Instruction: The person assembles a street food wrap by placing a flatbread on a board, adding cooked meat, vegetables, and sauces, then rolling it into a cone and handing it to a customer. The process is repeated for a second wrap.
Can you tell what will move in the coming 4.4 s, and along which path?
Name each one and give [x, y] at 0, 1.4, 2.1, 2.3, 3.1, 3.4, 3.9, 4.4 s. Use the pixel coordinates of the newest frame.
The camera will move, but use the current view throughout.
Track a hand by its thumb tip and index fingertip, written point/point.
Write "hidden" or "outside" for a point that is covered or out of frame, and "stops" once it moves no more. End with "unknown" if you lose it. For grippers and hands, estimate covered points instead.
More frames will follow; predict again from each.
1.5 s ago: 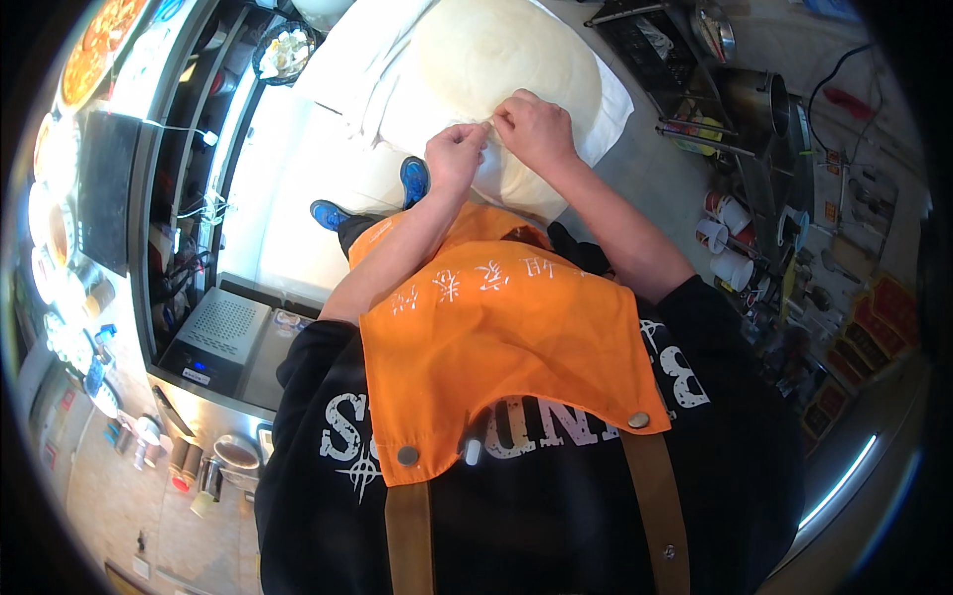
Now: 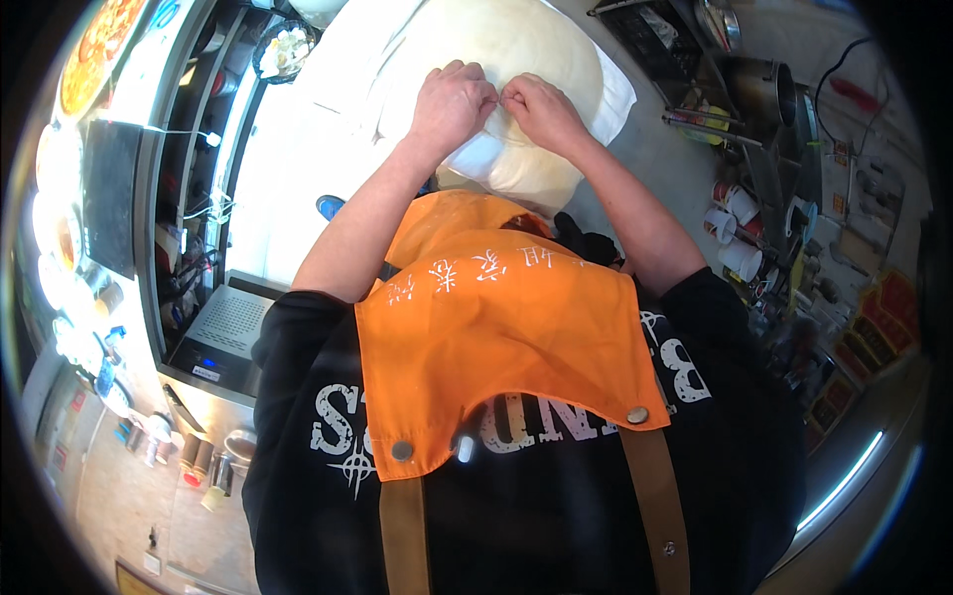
thin round flatbread: [506, 67] [505, 64] [507, 67] [524, 85] [502, 68] [507, 60] [492, 34] [523, 12]
left hand: [489, 104]/[489, 99] [500, 80]/[497, 75] [482, 81]/[477, 74] [478, 73]/[473, 69] [454, 39]/[447, 40] [476, 32]/[457, 24] [438, 18]/[433, 21] outside
right hand: [508, 100]/[509, 99] [543, 119]/[548, 113] [570, 98]/[575, 98] [560, 49]/[564, 50] [498, 9]/outside outside outside outside

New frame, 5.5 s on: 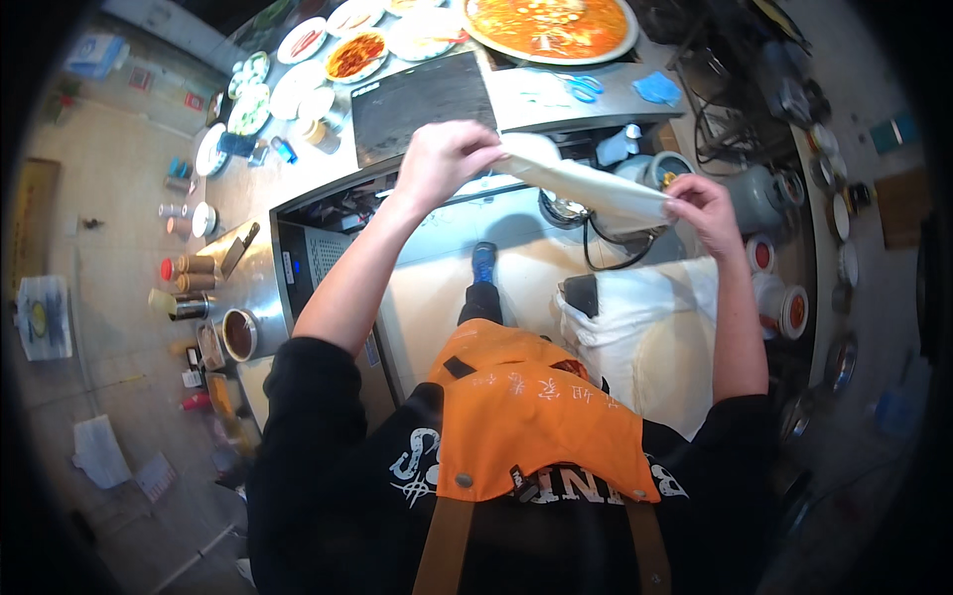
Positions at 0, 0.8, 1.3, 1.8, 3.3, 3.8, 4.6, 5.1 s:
thin round flatbread: [581, 184] [410, 75] [421, 108] stops
left hand: [503, 154]/[497, 144] [351, 98]/[353, 94] [371, 158]/[370, 151] [413, 169]/[408, 149] [447, 137]/[438, 131] [451, 197]/[448, 198] [417, 158]/[434, 162] [409, 76]/[443, 79]
right hand: [669, 203]/[671, 198] [464, 54]/[466, 55] [479, 127]/[479, 125] [447, 159]/[450, 151] [532, 298]/[531, 295] [508, 290]/[509, 291] [427, 183]/[433, 185] [422, 118]/[425, 118]

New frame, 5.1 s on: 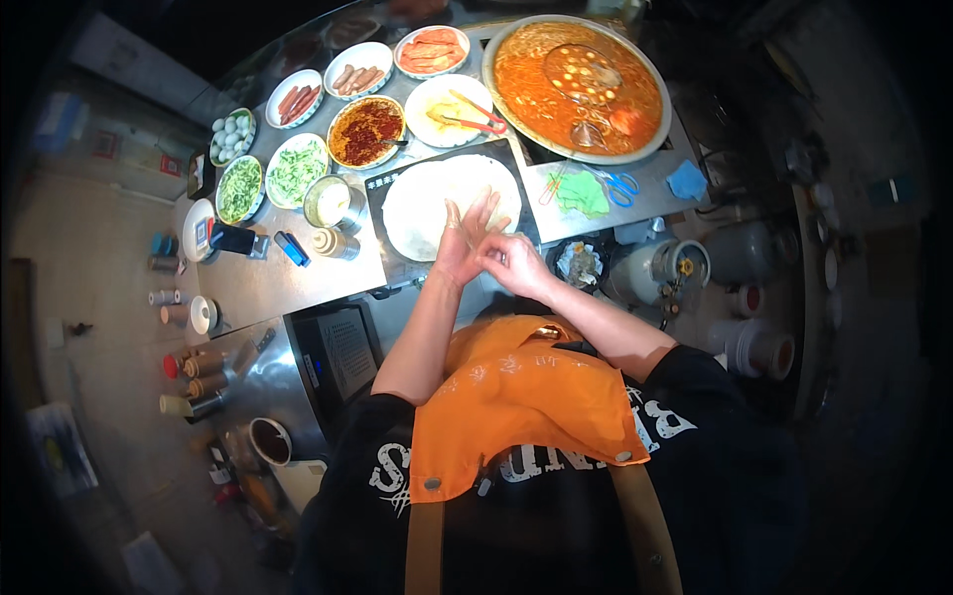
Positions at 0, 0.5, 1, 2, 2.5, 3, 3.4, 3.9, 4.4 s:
red-handled metal tongs: [474, 115] [478, 100] [536, 90] [596, 71] [620, 100] [613, 78] [620, 84] [610, 77] [576, 69]
left hand: [454, 196]/[488, 193] [361, 218]/[393, 208] [367, 284]/[394, 275] [375, 255]/[395, 255] [377, 257]/[398, 255] [384, 249]/[407, 248] [384, 248]/[406, 250] [384, 243]/[407, 240] [364, 259]/[386, 255]
right hand: [478, 262]/[480, 260] [470, 144]/[471, 128] [543, 128]/[549, 116] [610, 93]/[613, 89] [635, 127]/[636, 117] [630, 100]/[633, 89] [641, 110]/[641, 99] [629, 103]/[627, 89] [594, 86]/[590, 78]

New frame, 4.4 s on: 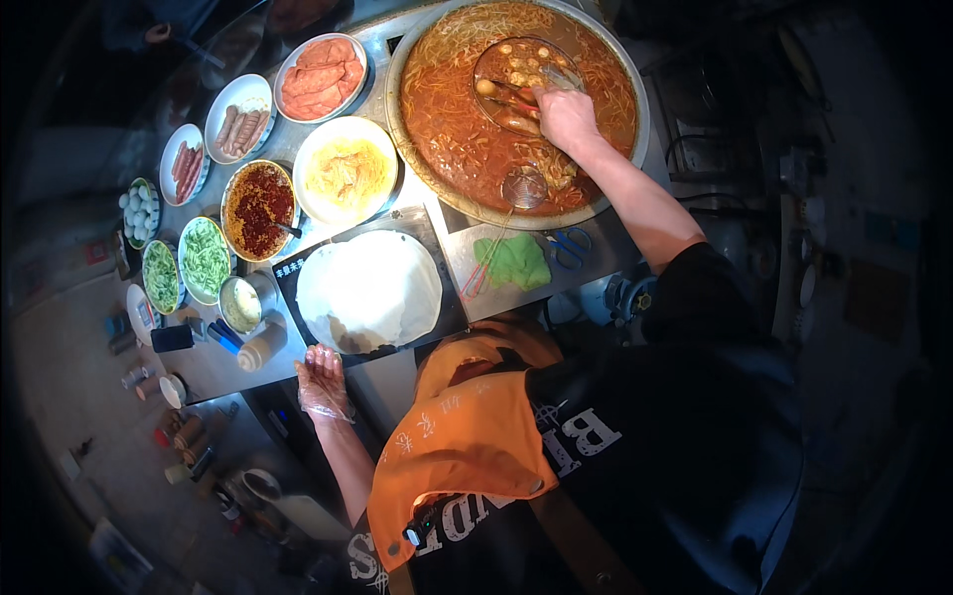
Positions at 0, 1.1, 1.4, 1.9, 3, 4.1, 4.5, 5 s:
red-handled metal tongs: [515, 100] [375, 176] [375, 174] [385, 281] hidden [386, 320] [391, 316] [453, 248]
braised egg: [487, 88] [344, 177] [341, 179] [348, 279] [355, 286] [365, 278] stops
left hand: [293, 360]/[312, 351] [308, 350]/[326, 345] [308, 347]/[321, 343] [344, 275]/[344, 254] [358, 277]/[358, 277] [365, 302]/[361, 300] [362, 303]/[355, 304] [320, 307]/[312, 306]
right hand: [544, 110]/[539, 96] [399, 196]/[400, 178] [402, 192]/[403, 170] [412, 308]/[410, 280] [425, 305]/[410, 293] [410, 343]/[411, 322] [418, 339]/[415, 315] [469, 285]/[479, 257]

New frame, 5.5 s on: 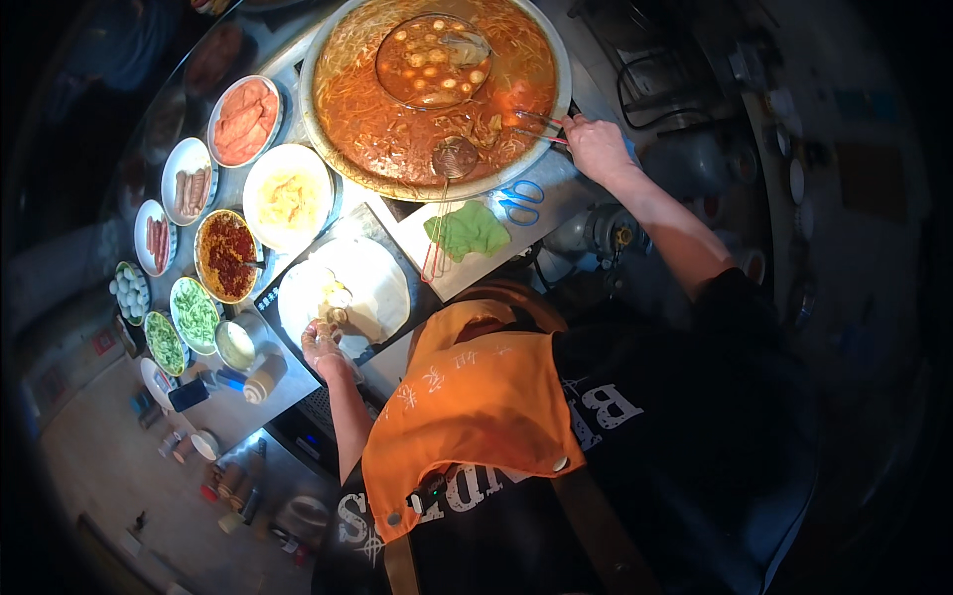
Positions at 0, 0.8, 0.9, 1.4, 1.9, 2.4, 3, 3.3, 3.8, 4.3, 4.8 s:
red-handled metal tongs: [542, 126] [521, 95] [548, 90] [544, 97] [547, 74] [581, 25] [560, 5] [530, 21] [514, 38] [507, 59] [451, 25]
sauce-covered meat slice: [517, 104] [494, 82] [511, 81] [521, 88] [514, 68] [505, 7] outside [455, 1] [462, 25] [464, 42] [394, 18]
left hand: [321, 321]/[317, 321] [316, 340]/[311, 341] [313, 342]/[308, 342] [306, 364]/[303, 363] [299, 378]/[301, 375] [285, 366]/[285, 361] [302, 371]/[304, 367] [306, 373]/[308, 369] [316, 380]/[318, 376] [330, 371]/[333, 369] [315, 368]/[320, 365]
right hand: [577, 137]/[573, 127] [562, 115]/[563, 109] [575, 112]/[577, 99] [555, 107]/[572, 102] [563, 91]/[577, 78] [605, 63]/[621, 33] [587, 40]/[605, 11] [557, 52]/[575, 24] [535, 65]/[545, 41] [530, 84]/[536, 64] [488, 56]/[489, 26]

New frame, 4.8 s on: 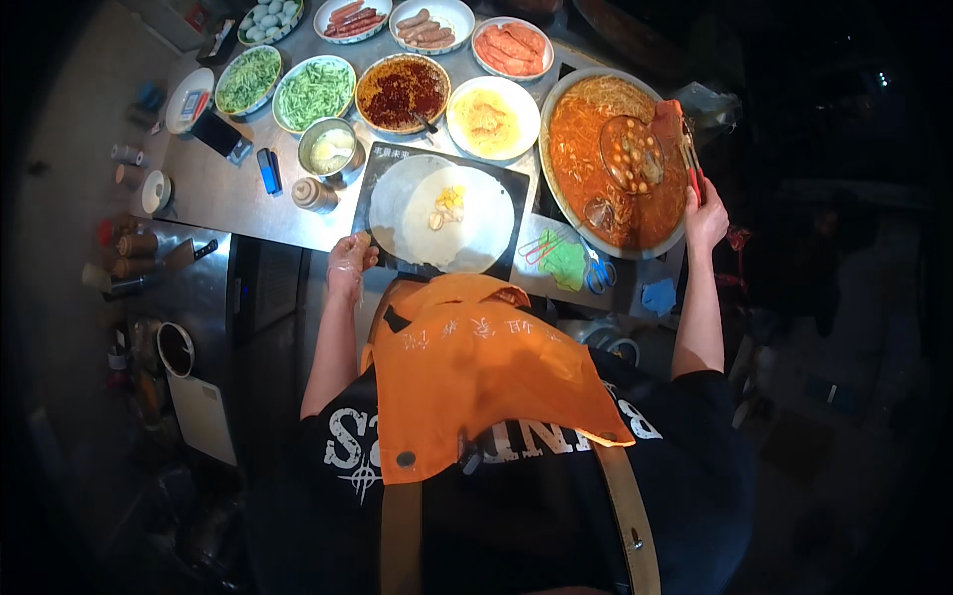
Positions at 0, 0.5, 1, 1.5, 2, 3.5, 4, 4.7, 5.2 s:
red-handled metal tongs: [691, 158] [505, 149] [511, 147] [558, 131] [472, 231] [490, 235] [493, 237] [467, 234] [465, 232]
sauce-covered meat slice: [669, 122] [473, 124] [480, 124] [529, 103] [421, 217] [416, 214] [416, 213] [420, 214] [424, 213]
left hand: [364, 235]/[365, 238] [341, 257]/[341, 258] [347, 263]/[347, 266] [372, 233]/[372, 233] [434, 206]/[441, 201] [425, 205]/[431, 200] [421, 201]/[427, 196] [430, 213]/[434, 203] [425, 210]/[435, 197]
right hand: [690, 187]/[703, 176] [523, 171]/[531, 158] [531, 172]/[536, 156] [570, 155]/[577, 146] [497, 262]/[504, 243] [501, 259]/[507, 247] [503, 262]/[510, 247] [484, 260]/[493, 244] [472, 247]/[486, 240]

